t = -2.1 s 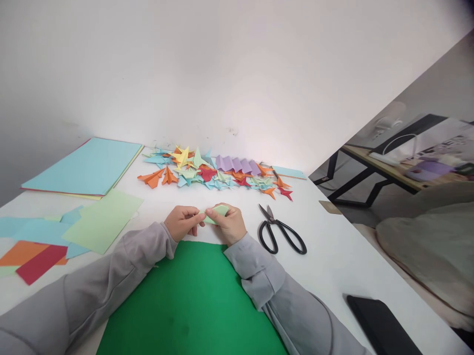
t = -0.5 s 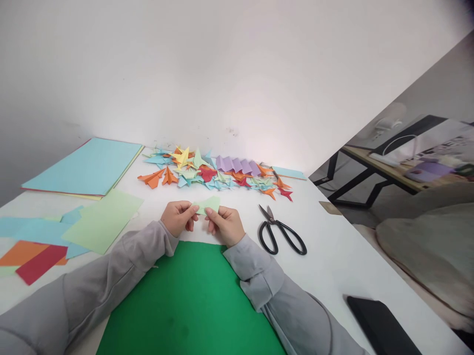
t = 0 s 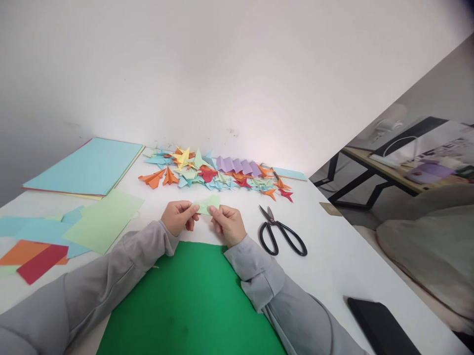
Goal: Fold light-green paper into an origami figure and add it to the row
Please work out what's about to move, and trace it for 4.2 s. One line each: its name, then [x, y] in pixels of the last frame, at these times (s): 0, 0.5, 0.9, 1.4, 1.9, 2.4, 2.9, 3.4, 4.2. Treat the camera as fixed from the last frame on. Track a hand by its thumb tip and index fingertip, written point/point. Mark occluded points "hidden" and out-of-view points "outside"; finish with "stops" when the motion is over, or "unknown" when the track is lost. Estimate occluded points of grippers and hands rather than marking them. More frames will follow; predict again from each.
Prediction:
light-green folded origami paper: [208, 204] [211, 208] [211, 210] [217, 209] [214, 208] [211, 204] [209, 201] [211, 204] [207, 213]
left hand: [203, 206]/[196, 218] [209, 217]/[202, 223] [211, 218]/[199, 225] [205, 211]/[188, 219] [206, 210]/[198, 220] [201, 205]/[196, 215] [201, 204]/[198, 191] [197, 205]/[197, 200] [202, 208]/[197, 203]
right hand: [210, 206]/[214, 222] [205, 211]/[208, 226] [202, 214]/[210, 230] [207, 209]/[216, 226] [206, 210]/[212, 227] [211, 206]/[217, 226] [211, 205]/[207, 220] [227, 198]/[207, 218] [205, 210]/[206, 223]

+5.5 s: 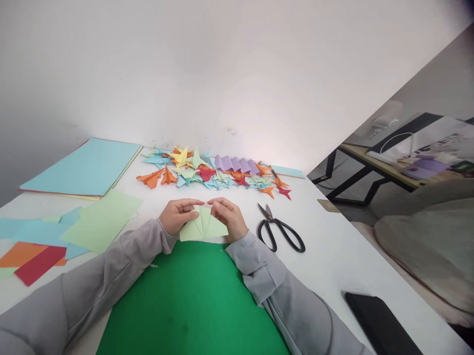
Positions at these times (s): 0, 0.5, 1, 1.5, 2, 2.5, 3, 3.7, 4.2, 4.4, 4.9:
light-green folded origami paper: [204, 226] [205, 217] [203, 212] [203, 213] [204, 217] [202, 221] stops
left hand: [202, 214]/[205, 204] [201, 212]/[204, 202] [201, 210]/[203, 200] [201, 209]/[201, 204] [205, 211]/[204, 208] [203, 208]/[200, 209] [203, 205]/[201, 207] [205, 209]/[200, 207] [202, 209]/[199, 206] [202, 208]/[200, 206] [199, 201]/[200, 203]
right hand: [213, 202]/[210, 205] [210, 206]/[208, 204] [208, 212]/[208, 205] [207, 211]/[209, 207] [204, 216]/[208, 208] [206, 211]/[208, 210] [206, 212]/[211, 211] [206, 212]/[212, 208] [209, 206]/[208, 210] [205, 212]/[209, 211] [205, 212]/[209, 211]

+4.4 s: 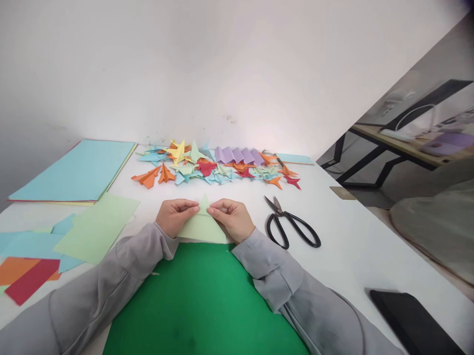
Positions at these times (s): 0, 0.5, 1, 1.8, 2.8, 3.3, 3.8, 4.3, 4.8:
light-green folded origami paper: [203, 223] [202, 223] [203, 223] [202, 226] [201, 230] [200, 236] [204, 227] stops
left hand: [202, 208]/[200, 206] [198, 201]/[201, 202] [198, 206]/[199, 206] [205, 214]/[199, 208] [209, 213]/[201, 215] [208, 212]/[196, 221] [208, 216]/[205, 216] [207, 212]/[199, 218] [208, 215]/[199, 220]
right hand: [206, 212]/[210, 210] [206, 212]/[210, 210] [206, 211]/[210, 205] [203, 214]/[207, 216] [199, 220]/[208, 220] [197, 226]/[208, 225] [205, 215]/[211, 215] [202, 216]/[213, 222] [204, 214]/[211, 222]

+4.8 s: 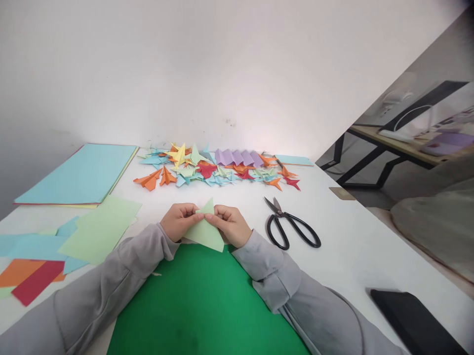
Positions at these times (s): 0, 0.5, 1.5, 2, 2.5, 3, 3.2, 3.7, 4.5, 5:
light-green folded origami paper: [206, 229] [207, 230] [203, 213] [209, 210] [211, 211] [215, 215] [213, 217] [216, 212] [220, 210] [220, 211]
left hand: [209, 215]/[200, 221] [208, 218]/[204, 222] [197, 201]/[198, 203] [202, 209]/[196, 207] [204, 210]/[201, 209] [199, 211]/[203, 205] [197, 209]/[201, 204] [209, 220]/[207, 212] [207, 218]/[205, 216] [208, 220]/[199, 223]
right hand: [205, 215]/[212, 223] [204, 219]/[210, 226] [220, 200]/[216, 206] [207, 212]/[202, 207] [211, 210]/[208, 209] [209, 213]/[206, 205] [210, 213]/[206, 205] [215, 211]/[208, 211] [206, 215]/[208, 217] [205, 218]/[206, 218]

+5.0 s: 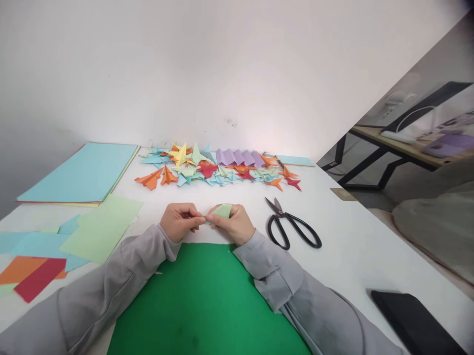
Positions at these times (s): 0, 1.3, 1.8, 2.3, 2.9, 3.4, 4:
light-green folded origami paper: [221, 211] [211, 211] [214, 231] [215, 240] [216, 241] stops
left hand: [210, 219]/[200, 222] [209, 214]/[203, 212] [209, 225]/[202, 223] [210, 226]/[205, 228] [212, 218]/[205, 228] [212, 216]/[206, 224] [215, 228]/[208, 225]
right hand: [206, 217]/[207, 218] [209, 211]/[210, 209] [216, 204]/[214, 220] [205, 223]/[218, 237] [203, 226]/[211, 239] [204, 230]/[224, 237] [202, 233]/[221, 240]

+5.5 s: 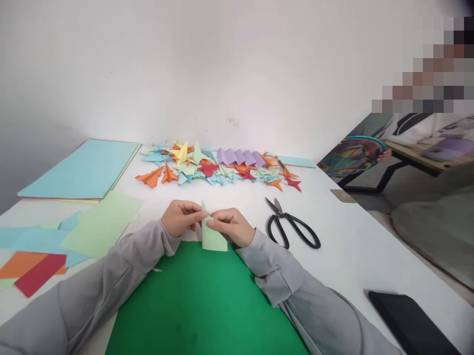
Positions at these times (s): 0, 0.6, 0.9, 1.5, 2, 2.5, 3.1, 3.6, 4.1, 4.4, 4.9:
light-green folded origami paper: [212, 233] [211, 230] [210, 224] [203, 209] [203, 208] [206, 214] [208, 222] [211, 220] [213, 219] stops
left hand: [214, 215]/[205, 218] [211, 209]/[207, 211] [217, 221]/[207, 220] [206, 207]/[203, 205] [207, 208]/[204, 205] [212, 214]/[205, 211] [215, 219]/[204, 221] [217, 224]/[207, 218] [217, 215]/[204, 223] [215, 215]/[202, 225] [213, 215]/[199, 226]
right hand: [206, 223]/[217, 232] [209, 214]/[218, 227] [211, 210]/[216, 225] [206, 216]/[211, 220] [207, 215]/[214, 221] [207, 211]/[213, 225] [207, 211]/[217, 224] [209, 208]/[214, 222] [213, 206]/[218, 220] [215, 204]/[220, 218] [215, 203]/[220, 217]

